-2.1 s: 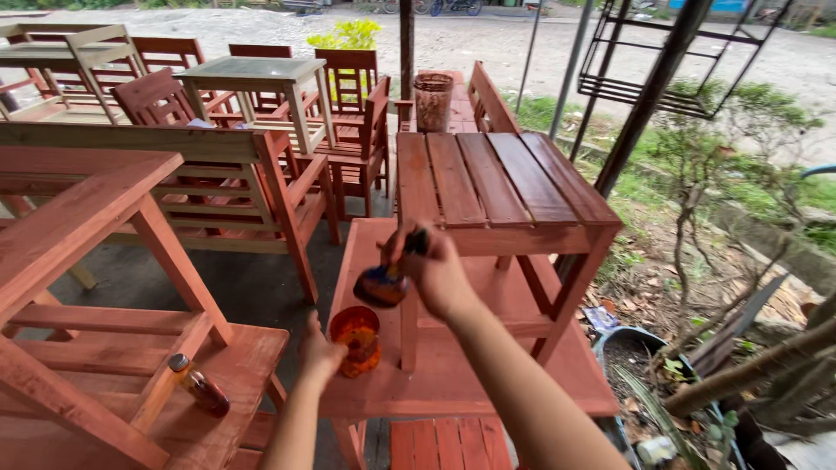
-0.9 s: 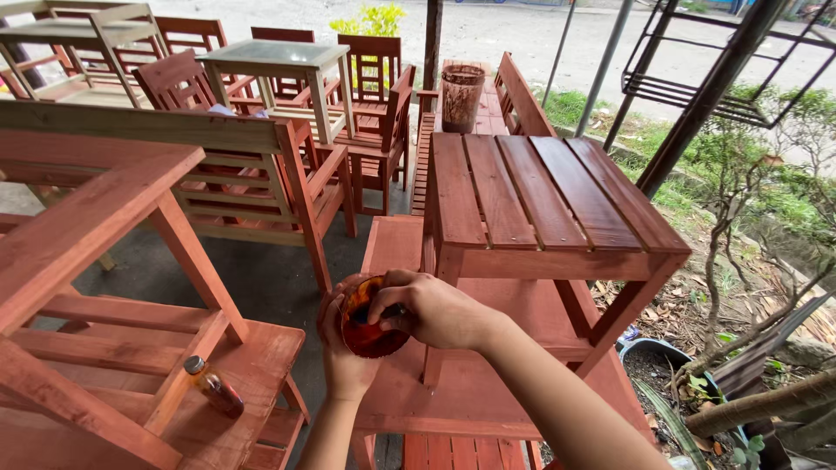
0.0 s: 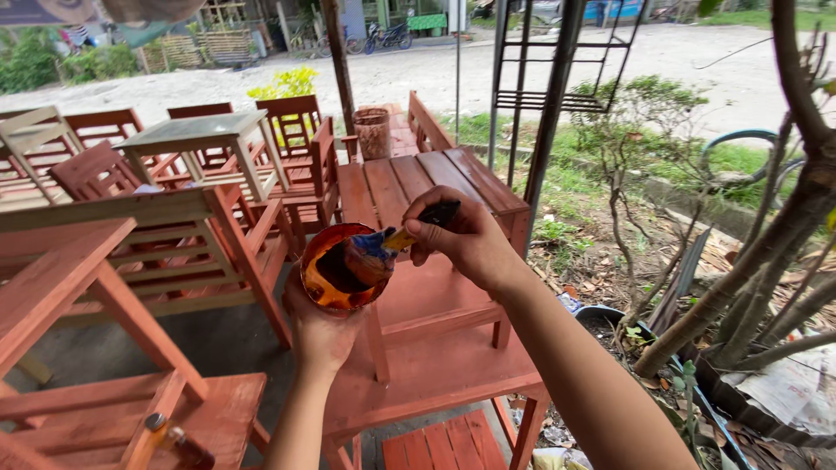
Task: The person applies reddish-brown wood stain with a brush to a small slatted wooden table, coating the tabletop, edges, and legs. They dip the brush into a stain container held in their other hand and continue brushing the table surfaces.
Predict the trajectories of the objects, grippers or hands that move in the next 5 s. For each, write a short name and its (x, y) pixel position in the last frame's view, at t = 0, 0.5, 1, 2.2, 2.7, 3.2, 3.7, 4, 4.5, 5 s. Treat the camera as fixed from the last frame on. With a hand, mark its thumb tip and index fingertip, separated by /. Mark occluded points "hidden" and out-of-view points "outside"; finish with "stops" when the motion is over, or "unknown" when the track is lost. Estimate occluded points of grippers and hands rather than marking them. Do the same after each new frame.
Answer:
orange-stained plastic cup: (344, 268) (418, 194) (413, 163) (392, 183) (407, 178) (380, 166) (376, 167) (391, 171) (406, 192) (396, 188)
paintbrush with black and yellow handle: (388, 242) (504, 151) (517, 118) (495, 180) (534, 196) (474, 134) (457, 148) (477, 161) (523, 199) (522, 176)
left hand: (369, 297)/(305, 260) (444, 227)/(378, 185) (445, 191)/(384, 162) (427, 215)/(365, 180) (442, 212)/(381, 174) (415, 189)/(359, 166) (412, 191)/(355, 167) (426, 201)/(370, 171) (440, 226)/(384, 190) (432, 223)/(370, 183)
right hand: (413, 221)/(413, 217) (559, 136)/(555, 131) (563, 109)/(552, 110) (502, 157)/(509, 168) (551, 173)/(552, 183) (477, 112)/(488, 124) (456, 127)/(467, 136) (484, 135)/(495, 149) (541, 172)/(550, 192) (539, 147)/(541, 165)

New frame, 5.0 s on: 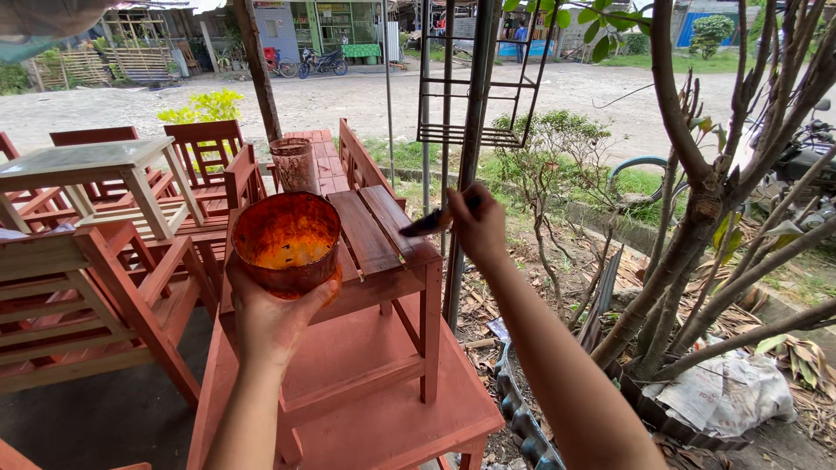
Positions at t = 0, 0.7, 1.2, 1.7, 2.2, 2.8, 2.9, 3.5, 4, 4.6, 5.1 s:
orange-stained plastic cup: (287, 244) (299, 223) (243, 219) (251, 228) (287, 259) (357, 302) (370, 314) (380, 349) (321, 356) (199, 373) (194, 367)
paintbrush with black and yellow handle: (438, 219) (456, 193) (378, 170) (386, 198) (431, 242) (490, 241) (443, 296) (411, 358) (413, 343) (349, 341) (404, 305)
left hand: (334, 282)/(257, 239) (341, 258)/(282, 219) (293, 241)/(215, 215) (303, 255)/(230, 228) (331, 294)/(256, 259) (371, 339)/(306, 292) (384, 340)/(329, 300) (400, 374)/(338, 342) (356, 388)/(282, 361) (245, 401)/(177, 376) (243, 393)/(179, 367)
right hand: (452, 190)/(456, 208) (479, 159)/(486, 174) (383, 150)/(394, 160) (394, 178)/(403, 185) (446, 222)/(457, 232) (534, 206)/(541, 214) (468, 255)/(476, 261) (402, 334)/(424, 329) (451, 315)/(442, 310) (374, 352)/(380, 346) (422, 328)/(423, 320)

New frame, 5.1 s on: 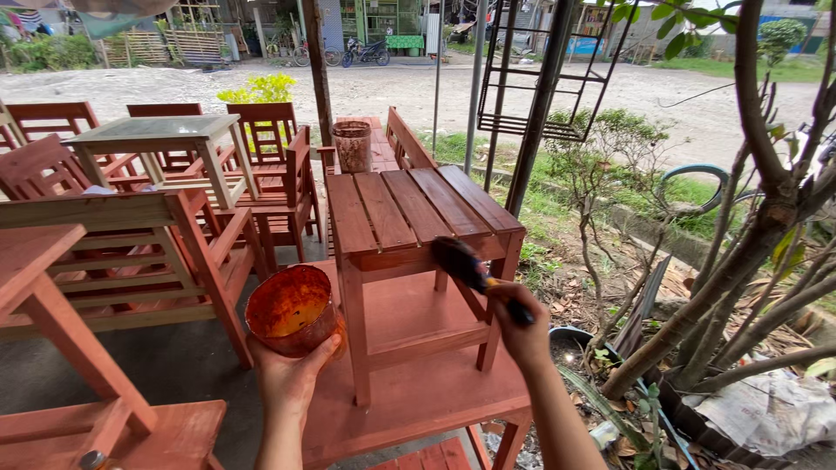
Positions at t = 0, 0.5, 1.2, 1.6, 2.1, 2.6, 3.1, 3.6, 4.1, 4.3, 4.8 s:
orange-stained plastic cup: (293, 311) (272, 323) (274, 320) (258, 322) (258, 319) (285, 315) (306, 309) (361, 309) (404, 330) (400, 340) (393, 350)
paintbrush with black and yellow handle: (477, 277) (435, 300) (513, 282) (381, 311) (389, 323) (539, 271) (413, 287) (533, 257) (424, 322) (420, 332) (420, 343)
left hand: (334, 338)/(279, 310) (316, 346)/(250, 321) (319, 342)/(247, 322) (305, 342)/(232, 322) (307, 340)/(234, 324) (329, 338)/(264, 318) (346, 337)/(278, 314) (388, 342)/(323, 308) (411, 348)/(364, 312) (413, 350)/(362, 323) (413, 357)/(375, 333)
right hand: (492, 299)/(494, 292) (426, 323)/(427, 319) (520, 297)/(523, 294) (394, 332)/(401, 328) (404, 350)/(410, 344) (549, 285)/(552, 283) (429, 302)/(431, 297) (559, 257)/(564, 258) (415, 316)/(430, 313) (417, 328)/(436, 325) (407, 339)/(429, 334)

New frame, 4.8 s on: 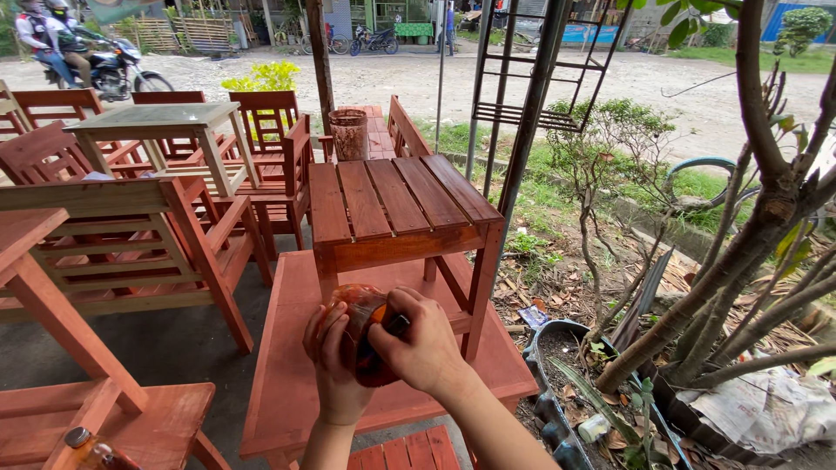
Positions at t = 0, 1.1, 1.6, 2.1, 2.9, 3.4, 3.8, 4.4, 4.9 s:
orange-stained plastic cup: (364, 337) (354, 321) (347, 341) (347, 319) (349, 314) (344, 311) (288, 315) (288, 312) (256, 320)
paintbrush with black and yellow handle: (388, 330) (376, 333) (361, 351) (366, 320) (378, 310) (382, 306) (415, 268) (486, 262) (451, 286)
left hand: (387, 345)/(345, 320) (373, 354)/(318, 309) (373, 353)/(328, 320) (378, 340)/(309, 302) (362, 351)/(314, 304) (360, 346)/(310, 303) (325, 334)/(267, 315) (326, 335)/(257, 310) (300, 339)/(236, 328)
right hand: (375, 326)/(397, 321) (403, 353)/(393, 347) (382, 365)/(362, 373) (380, 335)/(378, 330) (387, 303)/(395, 302) (400, 298)/(405, 300) (436, 283)/(446, 277) (503, 275)/(511, 273) (465, 304)/(467, 301)

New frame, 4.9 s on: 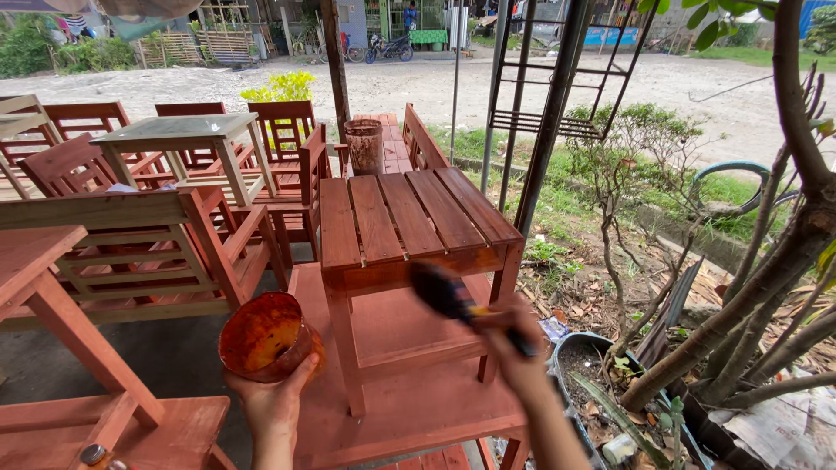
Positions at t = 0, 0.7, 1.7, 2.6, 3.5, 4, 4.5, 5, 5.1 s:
orange-stained plastic cup: (266, 338) (288, 335) (266, 343) (302, 332) (333, 332) (321, 332) (258, 350) (277, 345) (289, 341)
paintbrush with black and yellow handle: (466, 307) (539, 286) (499, 295) (509, 277) (537, 313) (528, 315) (356, 326) (447, 288) (478, 286)
left hand: (310, 358)/(246, 346) (333, 356)/(270, 341) (311, 363)/(243, 351) (343, 355)/(283, 337) (373, 352)/(313, 335) (363, 354)/(300, 336) (315, 367)/(233, 347) (325, 361)/(255, 348) (334, 357)/(268, 349)
right hand: (481, 326)/(483, 324) (548, 299)/(555, 298) (508, 309)/(517, 309) (521, 292)/(530, 291) (539, 325)/(548, 329) (531, 330)/(538, 332) (366, 346)/(374, 343) (461, 303)/(468, 302) (494, 299)/(501, 299)

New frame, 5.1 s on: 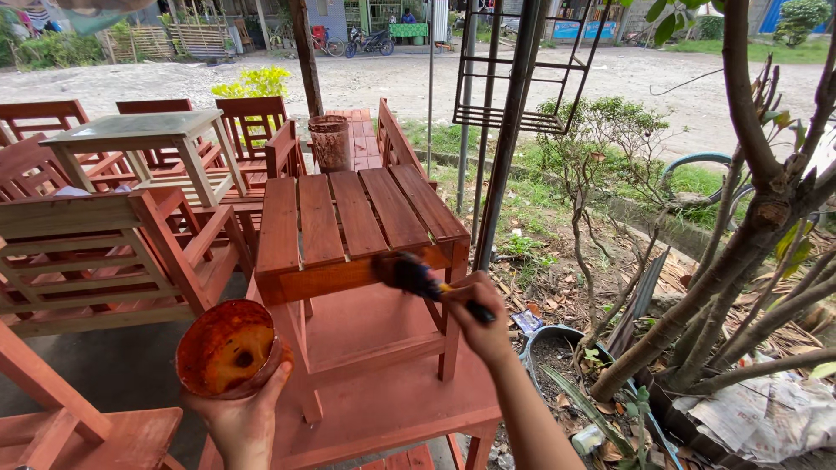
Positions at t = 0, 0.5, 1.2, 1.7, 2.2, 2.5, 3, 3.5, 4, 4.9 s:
orange-stained plastic cup: (231, 350) (275, 342) (277, 366) (280, 369) (269, 389) (264, 375) (267, 374) (278, 361) (289, 388) (293, 404)
paintbrush with black and yellow handle: (430, 286) (533, 279) (478, 354) (495, 284) (486, 368) (484, 329) (485, 343) (500, 261) (484, 388) (475, 401)
left hand: (281, 364)/(207, 359) (321, 360)/(256, 349) (326, 383)/(254, 376) (325, 392)/(259, 377) (316, 409)/(244, 394) (309, 394)/(233, 378) (313, 394)/(240, 382) (322, 384)/(255, 367) (329, 410)/(263, 394) (333, 425)/(272, 409)
right hand: (445, 299)/(452, 299) (553, 292)/(558, 296) (492, 364)/(496, 369) (516, 302)/(523, 304) (503, 377)/(505, 382) (499, 323)/(504, 330) (505, 354)/(508, 362) (522, 284)/(528, 289) (498, 390)/(499, 396) (489, 395)/(495, 402)

